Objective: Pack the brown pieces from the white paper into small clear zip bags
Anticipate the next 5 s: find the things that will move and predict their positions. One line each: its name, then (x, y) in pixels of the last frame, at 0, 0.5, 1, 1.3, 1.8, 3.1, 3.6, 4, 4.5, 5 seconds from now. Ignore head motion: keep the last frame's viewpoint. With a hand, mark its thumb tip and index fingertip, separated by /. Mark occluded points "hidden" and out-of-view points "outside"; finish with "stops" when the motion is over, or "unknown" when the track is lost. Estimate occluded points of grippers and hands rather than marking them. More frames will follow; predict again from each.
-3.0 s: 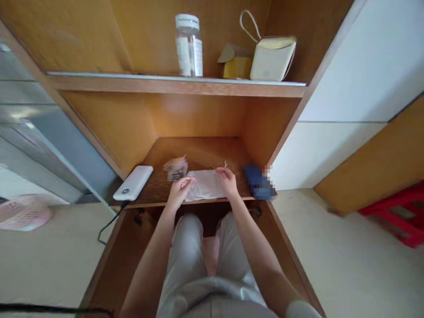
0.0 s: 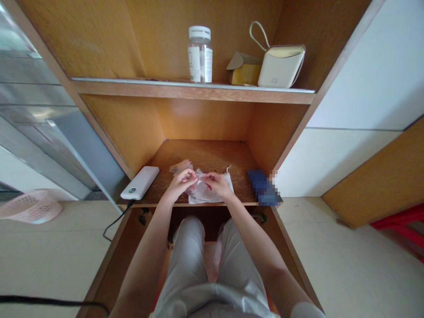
small clear zip bag: (198, 184) (199, 176) (201, 181) (200, 181) (195, 188) (194, 186) (195, 184) (194, 181) (195, 176) (192, 175)
left hand: (198, 179)/(195, 179) (193, 181)/(190, 176) (195, 183)/(195, 182) (194, 184)/(195, 181) (194, 183)/(194, 185) (192, 186)/(193, 187) (193, 185)/(192, 187) (192, 184)/(192, 186) (186, 180)/(187, 181) (198, 185)/(196, 173)
right hand: (202, 178)/(202, 181) (205, 173)/(206, 176) (208, 177)/(206, 179) (206, 178)/(202, 178) (195, 187)/(190, 185) (196, 183)/(194, 187) (202, 178)/(200, 180) (203, 180)/(194, 182) (202, 174)/(203, 172) (201, 167)/(202, 172)

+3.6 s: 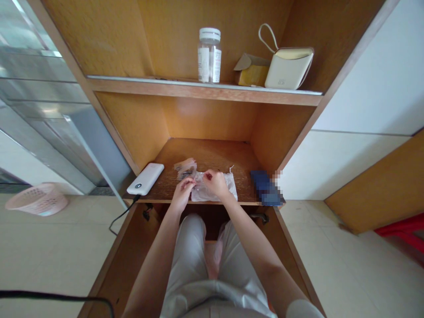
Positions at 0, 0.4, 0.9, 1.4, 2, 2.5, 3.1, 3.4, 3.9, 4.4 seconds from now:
small clear zip bag: (198, 182) (197, 180) (198, 174) (196, 173) (188, 176) (194, 181) (195, 178) (195, 177) (201, 176) (200, 180)
bunch of brown pieces: hidden hidden hidden (188, 180) (179, 182) (189, 183) (204, 184) (204, 184) hidden hidden
left hand: (196, 184)/(195, 186) (196, 182)/(195, 184) (190, 179)/(190, 180) (201, 183)/(200, 172) (192, 180)/(187, 170) (200, 188)/(193, 176) (200, 181)/(193, 172) (198, 180)/(193, 170) (195, 176)/(197, 170) (199, 179)/(200, 177)
right hand: (205, 176)/(203, 179) (206, 179)/(197, 180) (205, 172)/(206, 171) (204, 165)/(205, 170) (207, 163)/(204, 164) (207, 168)/(199, 169) (209, 167)/(202, 169) (206, 170)/(204, 174) (210, 167)/(209, 168) (204, 170)/(205, 166)

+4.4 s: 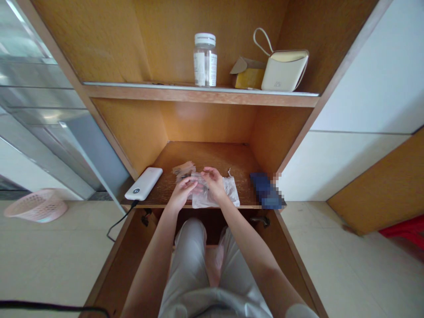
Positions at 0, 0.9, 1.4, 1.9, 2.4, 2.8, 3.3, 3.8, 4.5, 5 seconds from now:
small clear zip bag: (199, 184) (200, 187) (202, 185) (203, 185) (203, 188) (202, 188) (204, 188) (204, 187) (204, 189) (203, 193)
right hand: (203, 174)/(204, 170) (209, 171)/(206, 171) (210, 172)/(210, 171) (209, 176)/(209, 179) (207, 179)/(208, 181) (205, 181)/(205, 184) (208, 179)/(207, 183) (210, 179)/(209, 184) (208, 180)/(208, 184) (204, 183)/(204, 185)

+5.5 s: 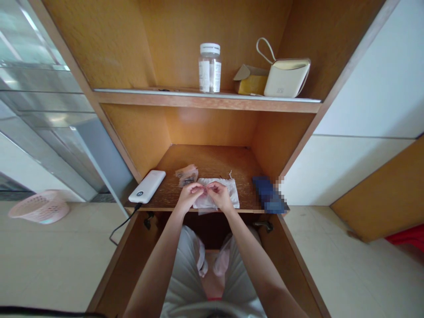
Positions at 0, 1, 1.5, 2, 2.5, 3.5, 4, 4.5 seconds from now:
small clear zip bag: (206, 199) (206, 192) (203, 188) (215, 168) (233, 172) (234, 173) stops
left hand: (205, 190)/(204, 189) (202, 185)/(202, 185) (197, 182)/(197, 183) (198, 182)/(200, 185) (200, 183)/(200, 187) stops
right hand: (207, 189)/(206, 190) (211, 183)/(208, 187) (210, 187)/(207, 185) (215, 185)/(220, 171) (236, 169)/(234, 168) (233, 176)/(231, 174) (217, 177)/(213, 171) (212, 185)/(207, 181)

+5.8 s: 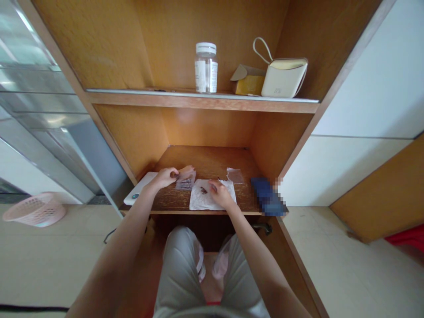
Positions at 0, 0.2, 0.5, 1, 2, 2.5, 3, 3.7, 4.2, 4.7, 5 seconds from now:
small clear zip bag: (186, 176) (186, 175) (183, 160) (193, 181) (194, 191) (196, 192) (196, 195) (198, 192) (199, 193) (198, 187) (198, 183)
left hand: (176, 179)/(179, 176) (176, 175)/(177, 175) (172, 157)/(172, 156) (183, 176)/(181, 178) (186, 184)/(184, 184) (195, 192)/(196, 192) (193, 194)/(194, 195) (195, 191)/(196, 192) (195, 191)/(196, 191) (188, 185)/(187, 187) (189, 187)/(191, 187)
right hand: (212, 189)/(206, 183) (212, 188)/(206, 184) (211, 189)/(206, 183) (211, 189)/(205, 184) (205, 188)/(202, 191) (199, 189)/(198, 192) (197, 194)/(198, 195) (205, 188)/(201, 185) (206, 189)/(199, 190) (205, 186)/(206, 185) (206, 182)/(208, 181)

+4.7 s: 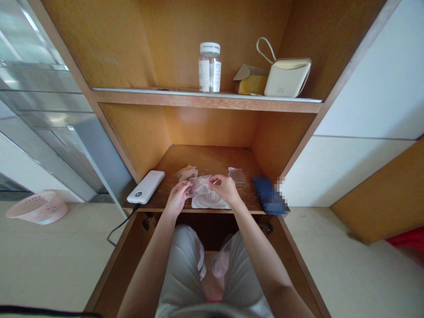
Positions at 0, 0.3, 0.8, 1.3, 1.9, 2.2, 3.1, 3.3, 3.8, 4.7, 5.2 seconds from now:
small clear zip bag: (200, 185) (200, 182) (192, 186) (191, 186) (192, 186) (188, 184) (194, 188) (193, 188) (195, 183) (199, 179) (199, 180)
bunch of brown pieces: hidden (194, 185) (181, 193) (181, 193) (182, 192) (178, 191) (188, 191) (188, 191) (207, 194) stops
left hand: (190, 184)/(190, 186) (191, 185)/(193, 186) (195, 197)/(196, 179) (194, 197)/(191, 175) (193, 192)/(191, 178) (191, 189)/(189, 178) (198, 195)/(193, 184) (198, 194)/(193, 183) (199, 189)/(194, 178) stops
right hand: (208, 185)/(208, 183) (209, 180)/(211, 179) (201, 188)/(201, 184) (201, 188)/(193, 186) (199, 184)/(196, 187) (213, 171)/(209, 171) (207, 176)/(202, 177) (207, 175)/(203, 177) (208, 178)/(206, 181) (212, 176)/(210, 178) (212, 176)/(210, 177)

